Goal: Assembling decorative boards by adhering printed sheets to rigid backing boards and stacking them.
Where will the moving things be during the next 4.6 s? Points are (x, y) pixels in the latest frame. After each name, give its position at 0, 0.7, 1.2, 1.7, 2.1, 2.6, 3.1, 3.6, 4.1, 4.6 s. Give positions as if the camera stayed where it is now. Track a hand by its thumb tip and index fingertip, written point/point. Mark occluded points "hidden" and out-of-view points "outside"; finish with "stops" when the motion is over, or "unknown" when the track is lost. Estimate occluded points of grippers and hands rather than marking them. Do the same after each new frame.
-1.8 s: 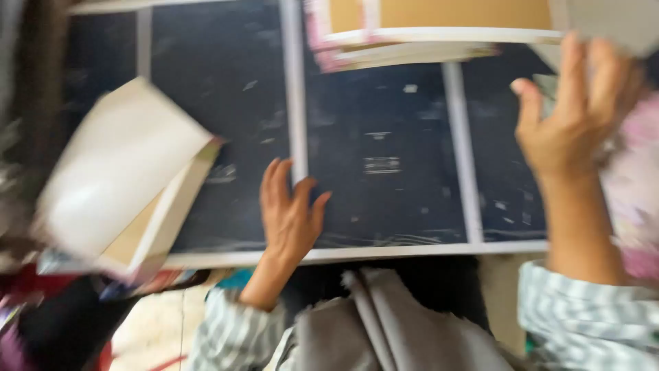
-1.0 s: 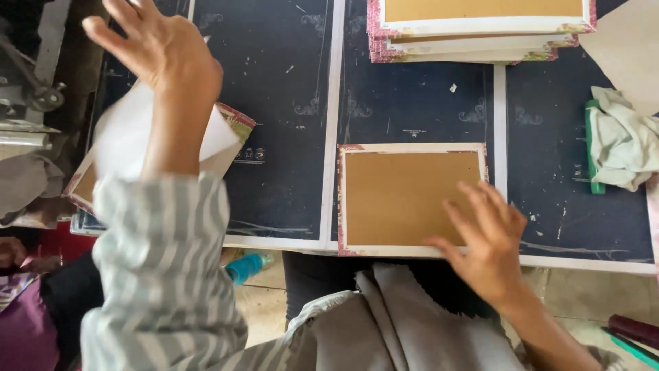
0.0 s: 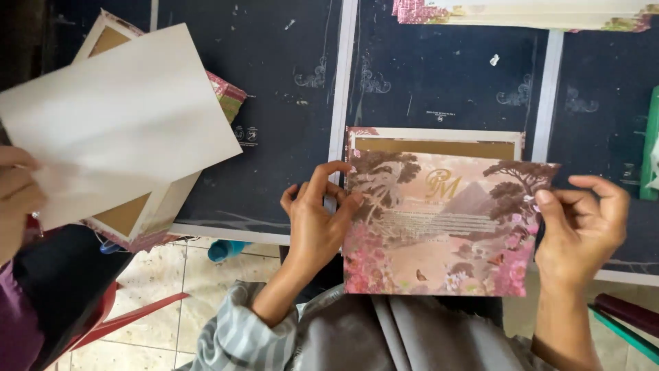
pink floral printed sheet: (441, 224) (423, 205) (421, 204) (416, 205) (429, 204) (423, 204) (360, 142) stops
brown backing board with white border: outside outside outside outside outside outside outside (417, 222) (416, 169) (416, 169)
pink floral printed sheet: (118, 124) (118, 124) (118, 124) (118, 124) (118, 124) (118, 124) (134, 115) (228, 154) (448, 243) (443, 221)
left hand: (357, 197)/(350, 175) (339, 179)/(339, 146) (339, 183)/(338, 145) (332, 180)/(331, 145) (350, 173)/(340, 146) (333, 257)/(339, 190) (221, 60)/(209, 37) (54, 20)/(60, 72) (325, 203)/(321, 209) (339, 210)/(333, 217)
right hand: (543, 189)/(576, 183) (515, 180)/(522, 168) (517, 181)/(519, 164) (507, 182)/(512, 164) (510, 179)/(518, 163) (494, 262)/(497, 217) outside (422, 276)/(440, 249) (613, 190)/(595, 185) (552, 191)/(589, 181)

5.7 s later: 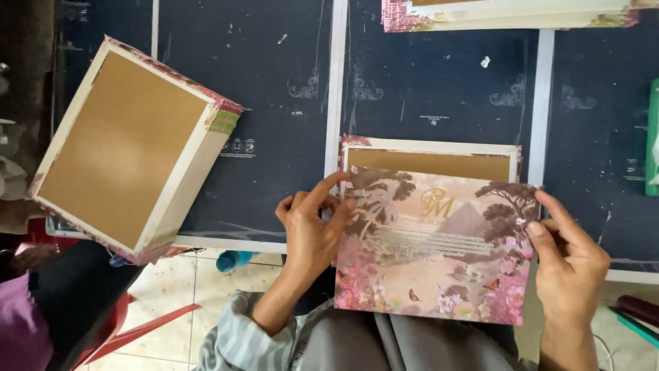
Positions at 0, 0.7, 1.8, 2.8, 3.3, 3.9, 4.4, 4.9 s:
pink floral printed sheet: (436, 243) (435, 232) (436, 222) (433, 235) (433, 235) hidden hidden hidden
brown backing board with white border: hidden hidden hidden (631, 20) (444, 255) (335, 292) (335, 292) hidden
pink floral printed sheet: hidden hidden hidden (92, 137) (233, 146) (515, 260) (445, 233) (447, 234)
left hand: (352, 201)/(349, 178) (342, 190)/(344, 160) (349, 246)/(346, 203) (198, 62)/(169, 21) (144, 73)/(80, 185) (344, 222)/(333, 225) (347, 184)/(346, 159) (346, 186)/(344, 160)
right hand: (533, 222)/(544, 194) (544, 206)/(542, 178) (554, 198)/(553, 165) outside (435, 317)/(467, 276) outside (547, 234)/(569, 189) (529, 235)/(546, 184)

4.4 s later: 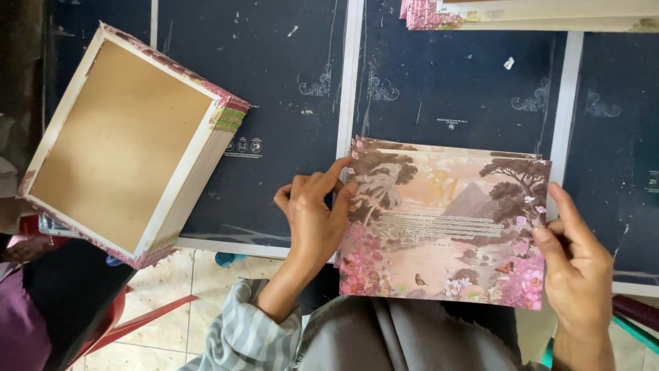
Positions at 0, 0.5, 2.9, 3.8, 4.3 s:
pink floral printed sheet: (445, 227) (446, 228) (442, 164) hidden hidden
brown backing board with white border: hidden hidden (474, 235) (459, 159) hidden
pink floral printed sheet: hidden (177, 132) hidden (464, 241) (451, 226)
right hand: (537, 229)/(557, 188) (521, 231)/(536, 183) (517, 308)/(494, 273) (563, 231)/(595, 205) (544, 217)/(556, 177)

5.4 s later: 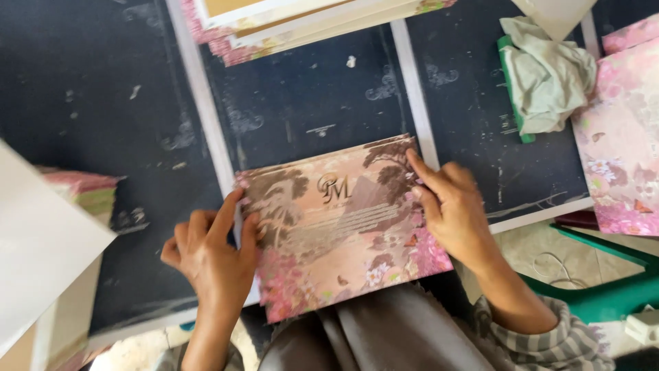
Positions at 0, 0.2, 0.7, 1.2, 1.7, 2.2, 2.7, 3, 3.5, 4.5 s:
pink floral printed sheet: (342, 229) (332, 168) (332, 168) (332, 168) (332, 168) (332, 168) (332, 168) (332, 168) hidden hidden
brown backing board with white border: (278, 6) (278, 6) (323, 12) (343, 256) (303, 268) (303, 268) (303, 268) hidden hidden hidden
pink floral printed sheet: (41, 247) (41, 247) outside (13, 207) (319, 320) (381, 248) (362, 251) (351, 240) (347, 248) (297, 185)
left hand: (253, 216)/(239, 194) (181, 176)/(163, 174) (45, 158)/(9, 144) outside (220, 369)/(220, 349) (206, 342)/(201, 325) (260, 248)/(256, 235) (253, 233)/(248, 208) (250, 239)/(246, 212) (239, 244)/(225, 224)
right hand: (419, 190)/(414, 154) (436, 119)/(422, 103) (368, 54)/(359, 37) (367, 315)/(376, 273) (462, 163)/(456, 145) (487, 175)/(499, 174) (448, 200)/(449, 168) (433, 192)/(428, 159) (430, 196)/(421, 163) outside

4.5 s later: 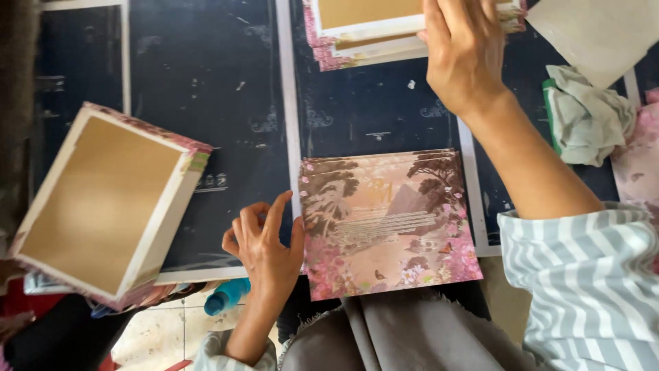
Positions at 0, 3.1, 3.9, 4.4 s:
brown backing board with white border: (396, 12) (370, 332) (370, 332) hidden
pink floral printed sheet: hidden (402, 291) (406, 237) (393, 226)
left hand: (295, 216)/(288, 196) (268, 295)/(273, 282) (317, 225)/(307, 208) (309, 216)/(303, 191)

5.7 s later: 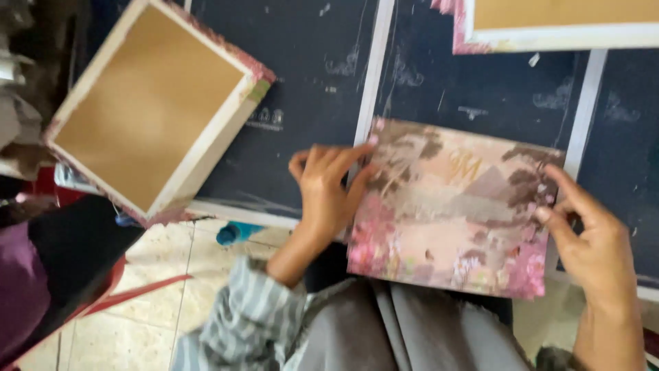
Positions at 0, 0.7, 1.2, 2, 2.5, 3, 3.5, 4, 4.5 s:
pink floral printed sheet: (455, 204) (457, 196) (440, 198) (466, 138) stops
brown backing board with white border: (561, 19) hidden hidden outside (462, 257) (455, 272) hidden hidden hidden
pink floral printed sheet: hidden hidden (220, 109) (119, 92) outside (534, 230) (456, 222) (452, 221) (446, 227)
left hand: (373, 164)/(371, 146) (366, 240)/(370, 193) (361, 235)/(364, 189) (232, 26)/(195, 8) outside/(198, 28) (377, 221)/(359, 213) (368, 181)/(359, 155) (364, 180)/(360, 153) (362, 179)/(355, 155)
right hand: (539, 212)/(553, 167) (534, 256)/(539, 201) (520, 245)/(529, 200) (629, 16)/outside (451, 286)/(471, 254) outside (551, 208)/(568, 178) (546, 204)/(549, 175) (545, 204)/(547, 174)

